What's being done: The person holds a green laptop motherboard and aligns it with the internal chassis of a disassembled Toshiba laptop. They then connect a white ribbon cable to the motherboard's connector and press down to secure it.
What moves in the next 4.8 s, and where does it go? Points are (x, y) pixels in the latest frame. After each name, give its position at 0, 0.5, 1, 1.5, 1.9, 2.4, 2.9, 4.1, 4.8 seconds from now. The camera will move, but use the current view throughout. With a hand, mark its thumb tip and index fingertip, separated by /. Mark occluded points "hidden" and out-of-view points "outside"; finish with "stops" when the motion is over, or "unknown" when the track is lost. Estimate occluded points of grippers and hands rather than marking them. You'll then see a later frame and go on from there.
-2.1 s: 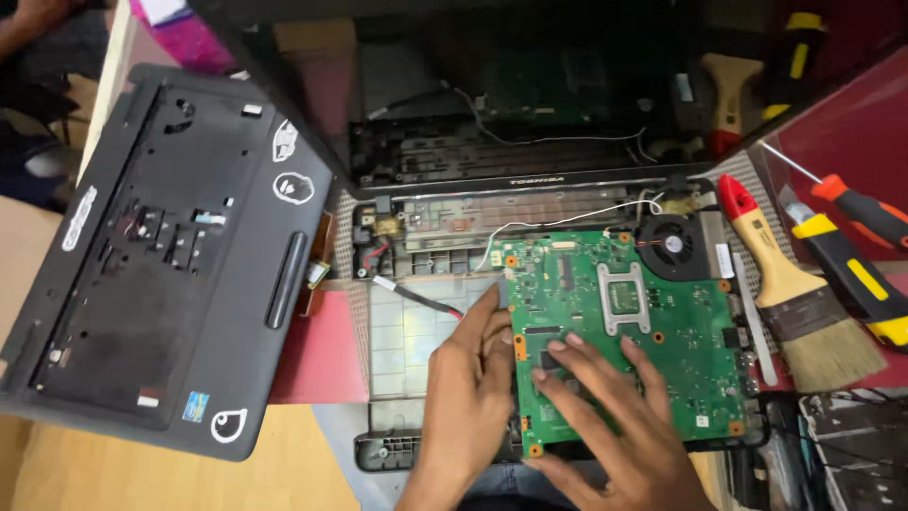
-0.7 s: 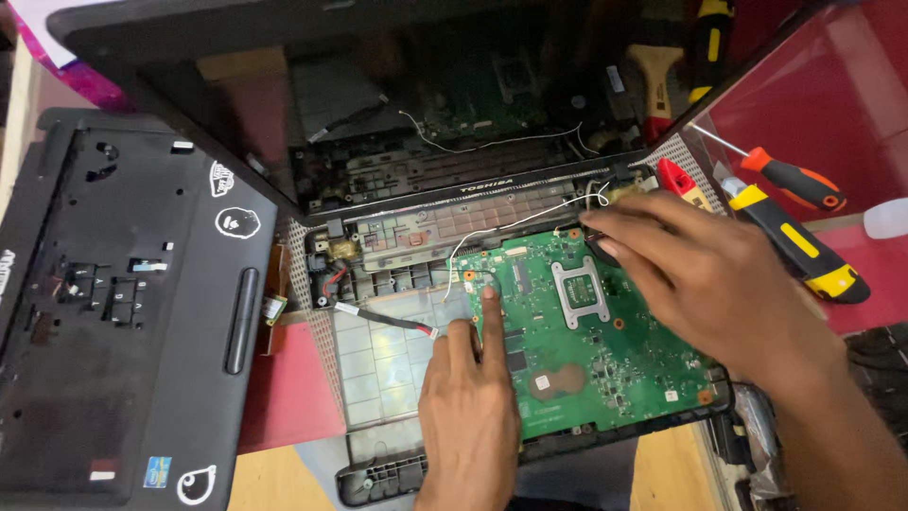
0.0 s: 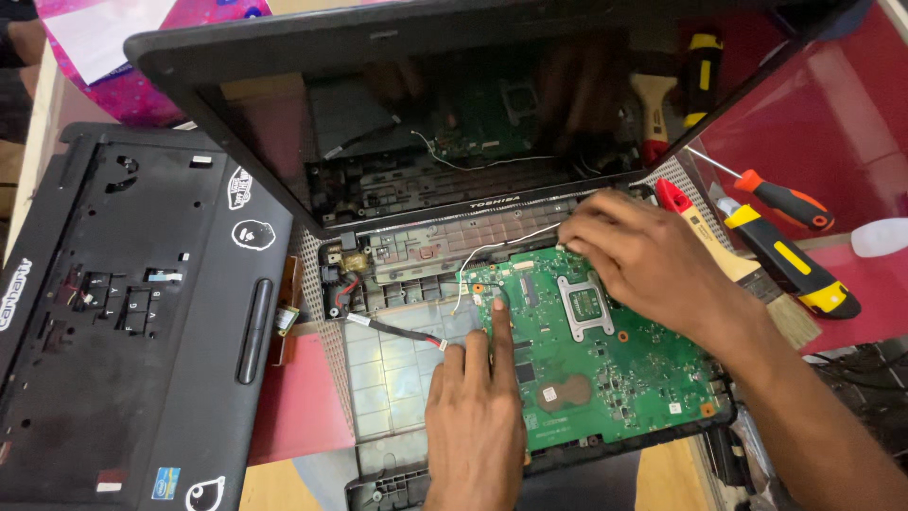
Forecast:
left hand: (489, 398)/(498, 311) (490, 384)/(499, 315) (497, 385)/(497, 314) (496, 379)/(502, 313) stops
right hand: (580, 248)/(569, 249) (552, 241)/(561, 247) (561, 245)/(546, 238) (591, 251)/(571, 243) (587, 241)/(578, 242) (578, 249)/(574, 245) (591, 247)/(574, 249) (586, 260)/(573, 254) (578, 242)/(574, 240)

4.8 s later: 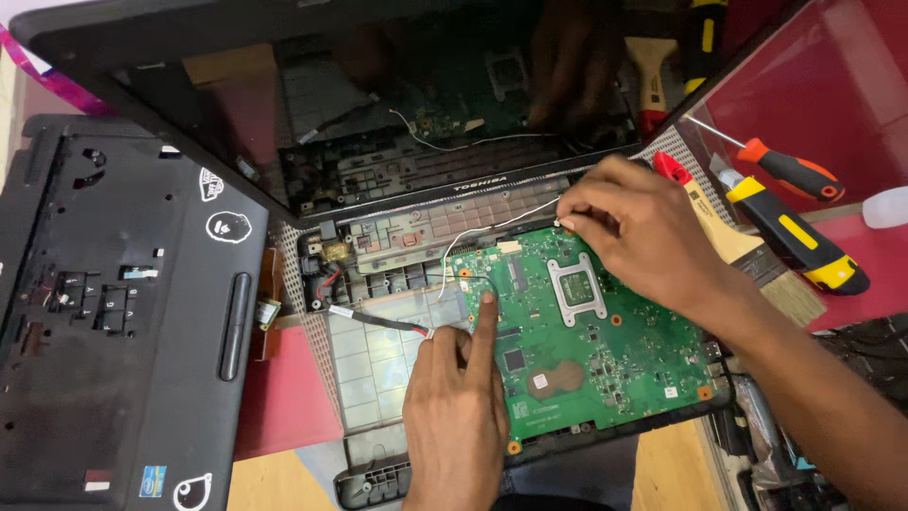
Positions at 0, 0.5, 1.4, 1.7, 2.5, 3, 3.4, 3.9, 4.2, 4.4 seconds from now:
left hand: (484, 366)/(486, 302) (489, 364)/(486, 301) (479, 382)/(488, 304) (477, 380)/(489, 303) (481, 382)/(489, 303) (477, 388)/(489, 304) (473, 379)/(487, 305) stops
right hand: (568, 224)/(563, 222) (585, 225)/(574, 229) (602, 233)/(563, 223) (613, 221)/(561, 222) (579, 235)/(564, 232) (578, 229)/(562, 230) (573, 234)/(561, 232) (530, 258)/(520, 246) (523, 246)/(517, 250) (525, 243)/(519, 249)

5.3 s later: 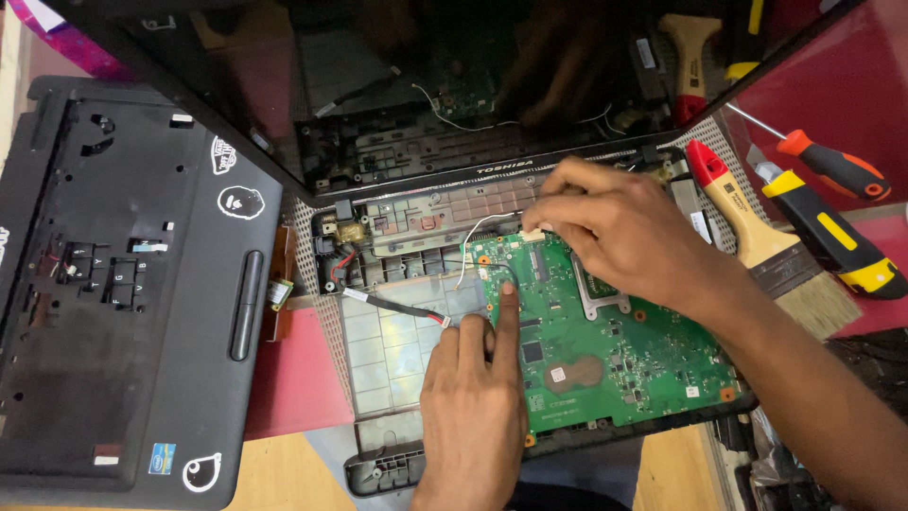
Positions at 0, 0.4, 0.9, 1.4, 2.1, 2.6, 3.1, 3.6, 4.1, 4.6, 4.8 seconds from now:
right hand: (552, 228)/(527, 235) (573, 225)/(529, 238) (546, 224)/(525, 235) (545, 236)/(527, 237) (588, 220)/(539, 224) (573, 220)/(537, 223) (574, 221)/(532, 233) (555, 223)/(526, 229) (555, 217)/(534, 228) (579, 206)/(536, 229) (574, 206)/(535, 229)

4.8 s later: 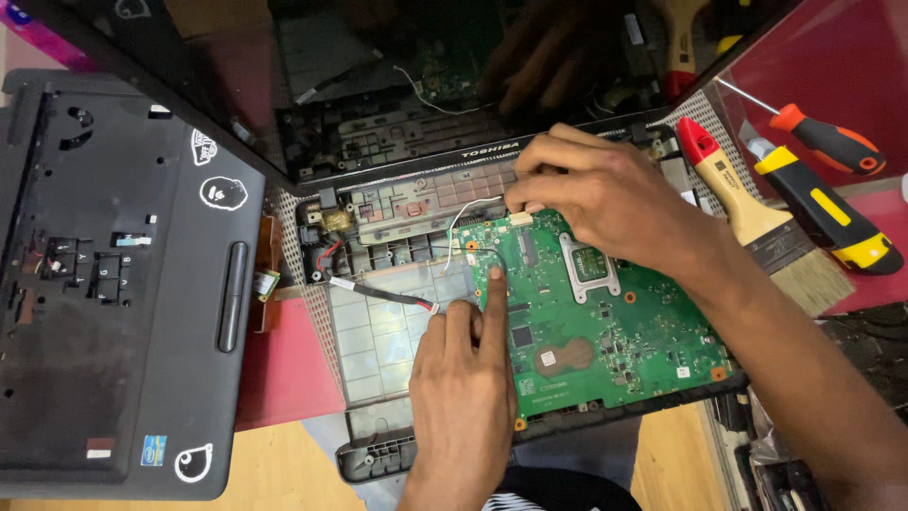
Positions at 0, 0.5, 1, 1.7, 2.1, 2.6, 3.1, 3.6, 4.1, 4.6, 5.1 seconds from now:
thin white cable: (499, 197) (498, 197) (499, 197) (500, 198) (501, 198) (509, 194) (518, 193) stops
left hand: (485, 351)/(493, 278) (486, 350)/(494, 279) (485, 354)/(493, 279) (486, 353)/(495, 278) (486, 356)/(495, 279) (486, 355)/(494, 279) (486, 353)/(494, 277) (485, 353)/(493, 279) (491, 330)/(478, 287) (475, 332)/(472, 293) (451, 407)/(479, 304)
right hand: (560, 187)/(521, 212) (538, 197)/(518, 212) (540, 200)/(519, 215) (539, 202)/(522, 219) (535, 204)/(517, 219) (537, 208)/(530, 222) (531, 228)/(514, 216) (532, 229)/(506, 223) (621, 269)/(588, 232) (665, 326)/(645, 315) (652, 349)/(633, 332)

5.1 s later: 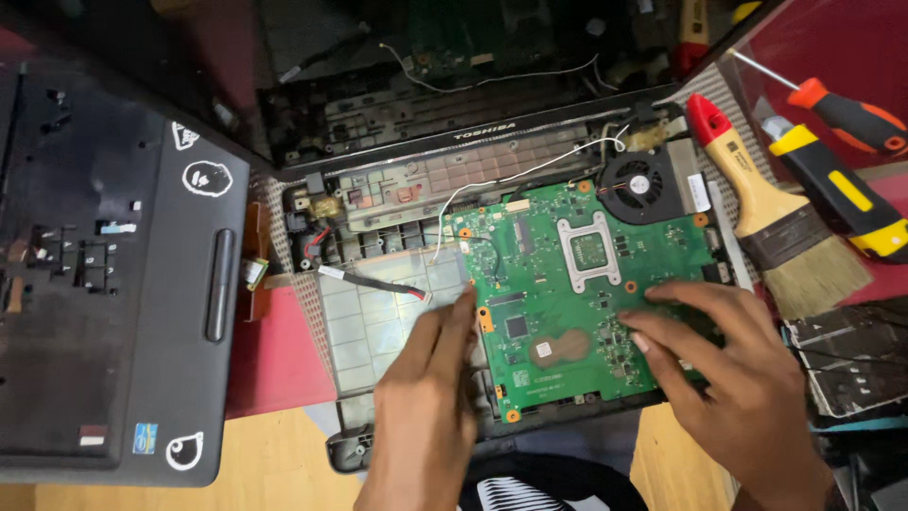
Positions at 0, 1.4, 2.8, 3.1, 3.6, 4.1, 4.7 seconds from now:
thin white cable: (518, 175) (518, 175) (444, 206) (447, 196) (499, 178) stops
left hand: (440, 398)/(469, 294) (483, 368)/(490, 351) (457, 362)/(469, 345) (461, 359)/(466, 336) (450, 361)/(458, 337) (336, 328)/(333, 261) (337, 308)/(327, 232)
right hand: (649, 341)/(630, 323) (687, 311)/(662, 295) (459, 205)/(437, 199) (493, 223)/(453, 200) (534, 293)/(498, 255) (536, 348)/(501, 289) (535, 344)/(503, 290)

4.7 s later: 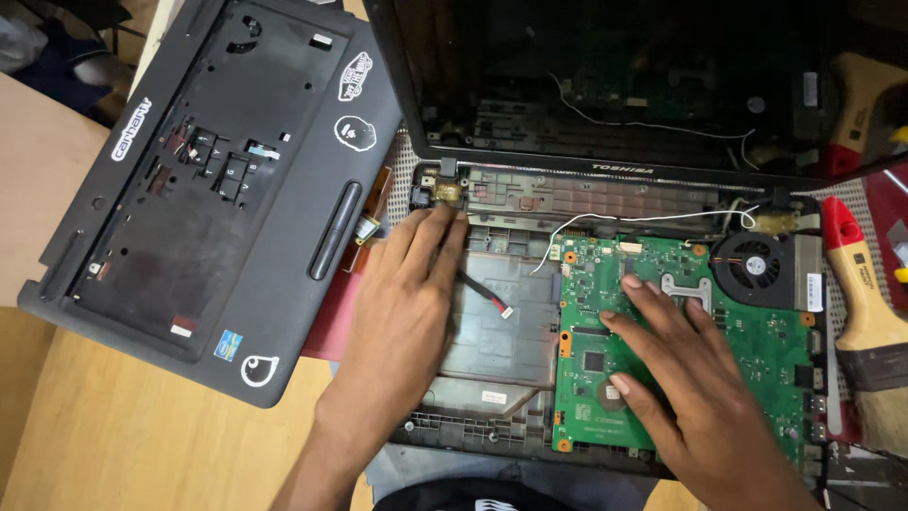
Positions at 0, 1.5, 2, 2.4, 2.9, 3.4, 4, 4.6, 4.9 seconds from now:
left hand: (446, 289)/(464, 218) (469, 293)/(493, 234) (474, 314)/(496, 229) (475, 292)/(497, 235) (470, 286)/(498, 231) (472, 284)/(499, 234) (472, 293)/(497, 225) (448, 305)/(492, 235) (444, 308)/(491, 237)
right hand: (623, 387)/(608, 325) (623, 385)/(607, 325) (622, 385)/(606, 324) (624, 385)/(606, 324) (623, 384)/(606, 322) (624, 385)/(606, 324) (623, 385)/(604, 323) (625, 384)/(612, 315) (627, 322)/(612, 260)

